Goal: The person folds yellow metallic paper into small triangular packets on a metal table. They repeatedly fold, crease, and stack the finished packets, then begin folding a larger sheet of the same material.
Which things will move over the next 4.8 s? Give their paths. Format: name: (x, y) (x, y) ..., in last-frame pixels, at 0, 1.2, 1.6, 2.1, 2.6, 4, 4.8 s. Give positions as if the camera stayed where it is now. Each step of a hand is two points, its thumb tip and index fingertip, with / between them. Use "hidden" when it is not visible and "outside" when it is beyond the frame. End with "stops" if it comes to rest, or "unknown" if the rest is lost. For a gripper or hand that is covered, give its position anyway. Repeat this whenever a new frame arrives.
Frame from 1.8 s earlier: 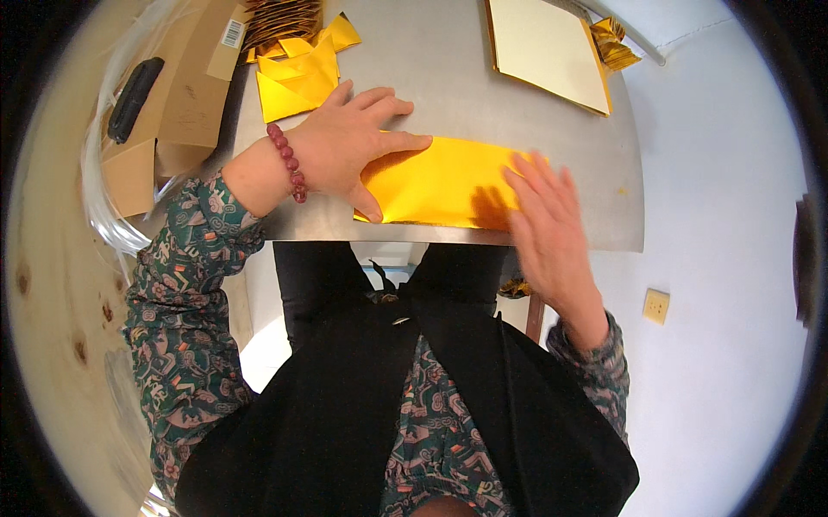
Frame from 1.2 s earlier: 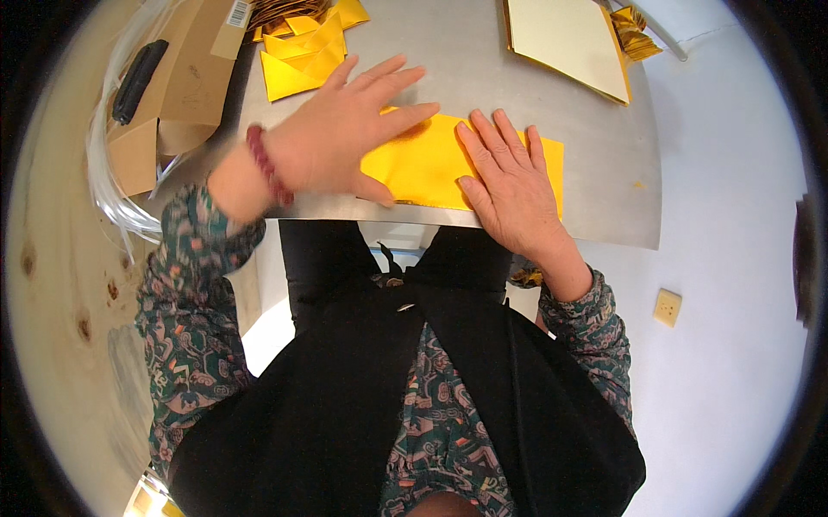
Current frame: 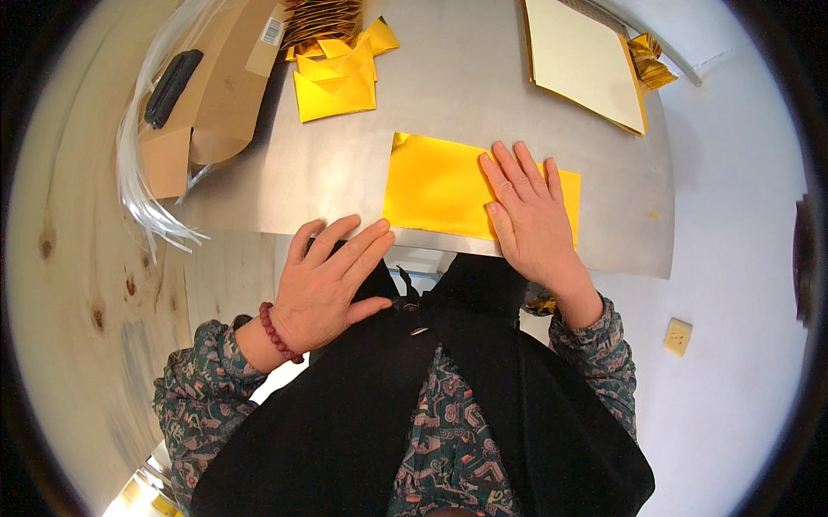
gold foil paper sheet: (481, 191) (485, 199) (480, 205) (480, 208) (460, 211) (470, 196) (476, 175)
left hand: (379, 301)/(390, 234) (448, 226)/(484, 174) (443, 239)/(467, 174) (439, 248)/(451, 182) (392, 256)/(392, 185) (367, 184)/(372, 172) (449, 194)/(467, 152)
right hand: (492, 205)/(486, 158) (478, 214)/(481, 170) (475, 241)/(496, 176) (530, 246)/(557, 186) (525, 243)/(552, 190) (559, 218)/(556, 202) (451, 185)/(464, 134)

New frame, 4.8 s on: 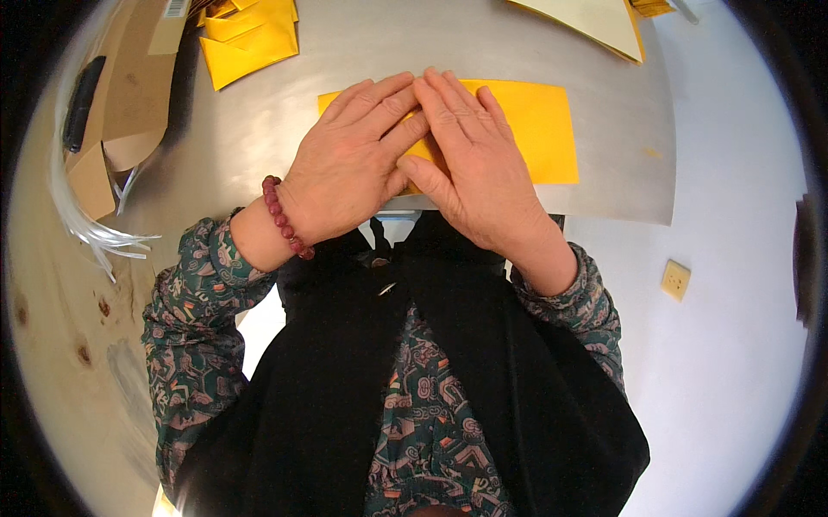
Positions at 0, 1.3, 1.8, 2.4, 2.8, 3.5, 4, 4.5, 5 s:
gold foil paper sheet: (450, 136) (455, 146) (436, 141) (443, 140) (440, 143) (438, 144) (434, 147) (434, 124) (438, 119)
left hand: (416, 161)/(436, 104) (360, 196)/(363, 111) (358, 193)/(361, 112) (354, 192)/(356, 114) (372, 184)/(380, 104) (405, 173)/(407, 105) (347, 178)/(352, 111) (341, 164)/(346, 113) (333, 170)/(338, 133)
right hand: (416, 154)/(431, 81) (543, 144)/(541, 106) (503, 147)/(513, 93) (466, 137)/(486, 88) (495, 133)/(508, 88) (507, 134)/(515, 89) (508, 135)/(515, 89) (412, 214)/(398, 170) (411, 182)/(410, 167)

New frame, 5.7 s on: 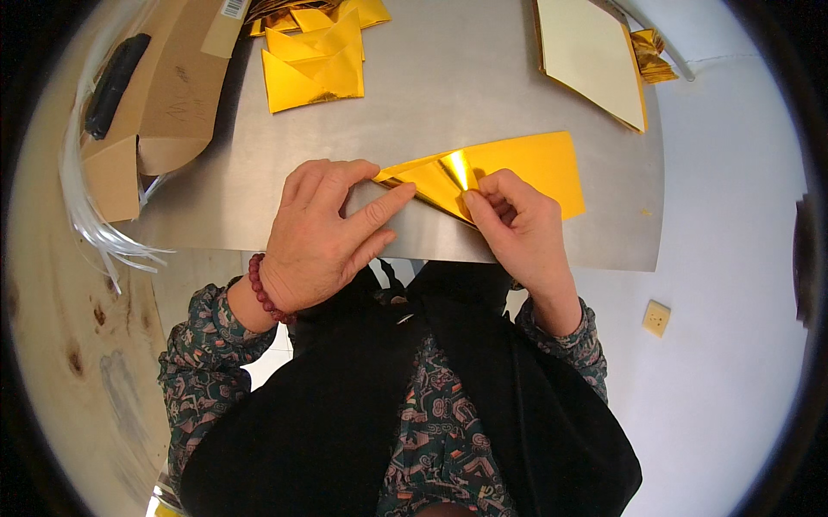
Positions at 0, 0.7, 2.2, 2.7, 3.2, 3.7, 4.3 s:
left hand: (376, 229)/(403, 187) (379, 240)/(400, 184) (373, 243)/(390, 184) (368, 241)/(386, 183) (370, 240)/(383, 185) (367, 241)/(381, 188) (369, 244)/(387, 183)
right hand: (466, 199)/(477, 196) (476, 198)/(490, 204) (475, 203)/(489, 210) stops

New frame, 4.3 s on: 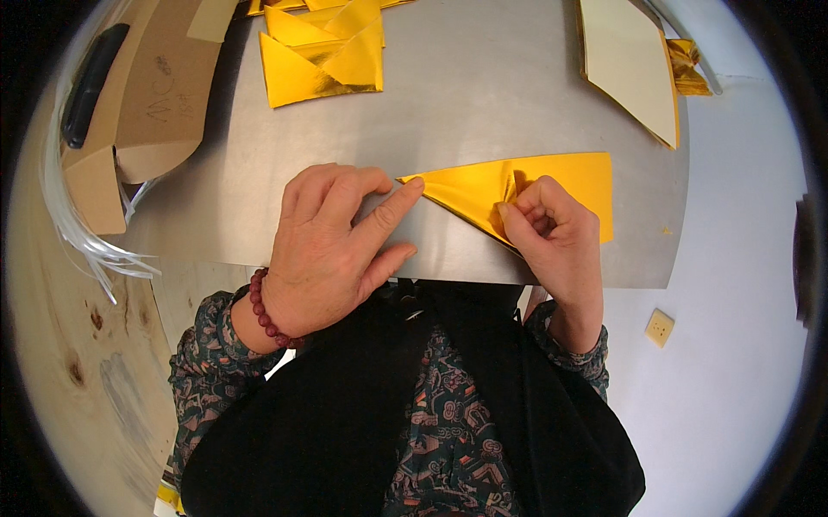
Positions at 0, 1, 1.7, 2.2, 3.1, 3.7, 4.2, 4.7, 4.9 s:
gold foil paper sheet: (515, 198) (525, 190) (520, 186) (516, 185) (519, 180) (525, 173) (468, 178) (500, 213) (507, 199)
left hand: (392, 248)/(416, 185) (399, 233)/(423, 181) (400, 224)/(430, 176) (420, 220)/(414, 185) (395, 149)/(353, 81) (385, 202)/(418, 184) (537, 249)/(557, 216) (425, 251)/(444, 227) (428, 230)/(447, 203)
right hand: (500, 210)/(518, 218) (497, 198)/(518, 201) (437, 248)/(445, 194) (491, 280)/(491, 237) (496, 273)/(497, 234) (496, 264)/(508, 226) (507, 166)/(518, 154) (485, 282)/(507, 199) (484, 267)/(509, 187)

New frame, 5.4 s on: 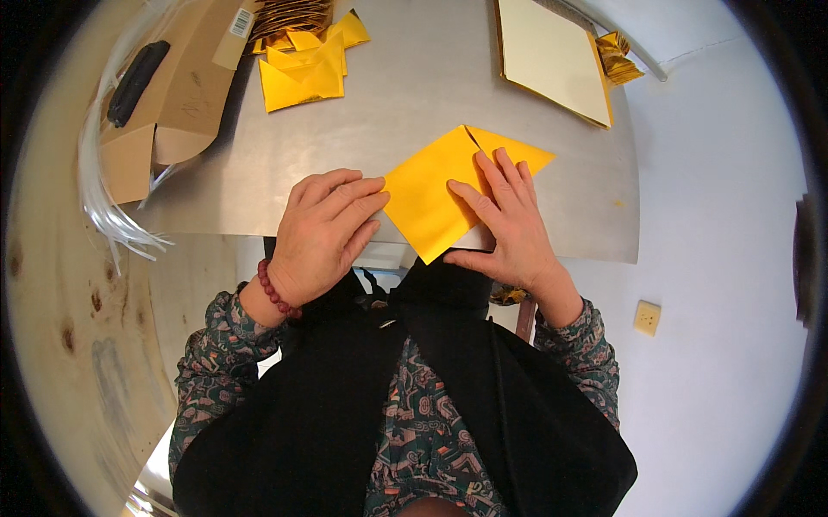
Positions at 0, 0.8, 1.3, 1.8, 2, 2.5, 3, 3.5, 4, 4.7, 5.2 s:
gold foil paper sheet: (453, 185) (467, 167) (467, 168) (466, 168) (468, 168) (464, 170) (464, 171) (464, 169) stops
left hand: (366, 223)/(380, 196) (374, 230)/(396, 191) (382, 236)/(400, 191) (383, 235)/(398, 189) (384, 235)/(400, 190) (379, 238)/(397, 192) (377, 237)/(395, 192) (380, 235)/(398, 191) (379, 237)/(395, 191) (370, 231)/(391, 187) (377, 233)/(401, 182)
right hand: (448, 251)/(454, 185) (471, 198)/(481, 200) (474, 197)/(489, 200) (477, 197)/(490, 201) (477, 197)/(491, 200) (474, 197)/(488, 199) (473, 195)/(489, 203) (473, 194)/(492, 200) (473, 194)/(491, 190) (483, 196)/(477, 158) (477, 195)/(461, 159)

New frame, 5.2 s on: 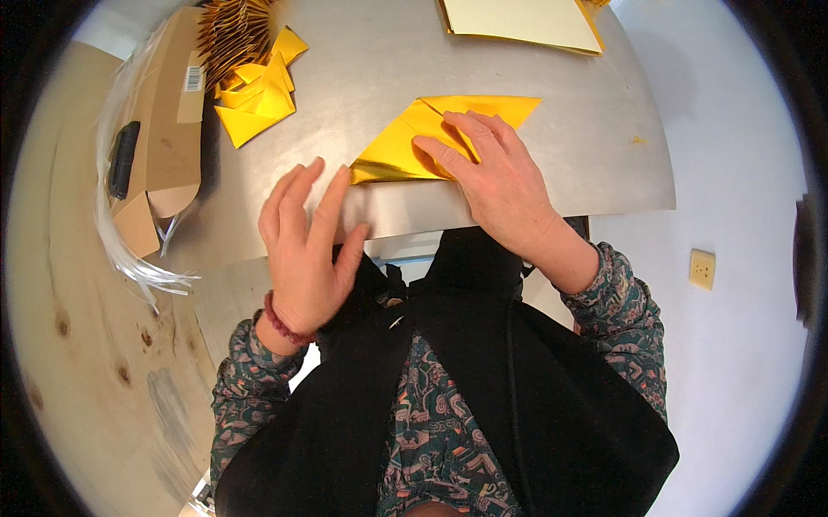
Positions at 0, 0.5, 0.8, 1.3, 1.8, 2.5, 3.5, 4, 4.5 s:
left hand: (359, 231)/(360, 178) (472, 249)/(462, 178) (441, 255)/(434, 184) (397, 265)/(396, 191) (347, 246)/(338, 197) (361, 207)/(353, 193) (364, 213)/(354, 207) (363, 208)/(353, 206) (363, 207)/(347, 197)
right hand: (459, 167)/(429, 134) (463, 165)/(440, 121) (467, 161)/(445, 119) (471, 161)/(450, 121) (470, 160)/(453, 123) (458, 172)/(453, 143) (454, 175)/(468, 168) stops

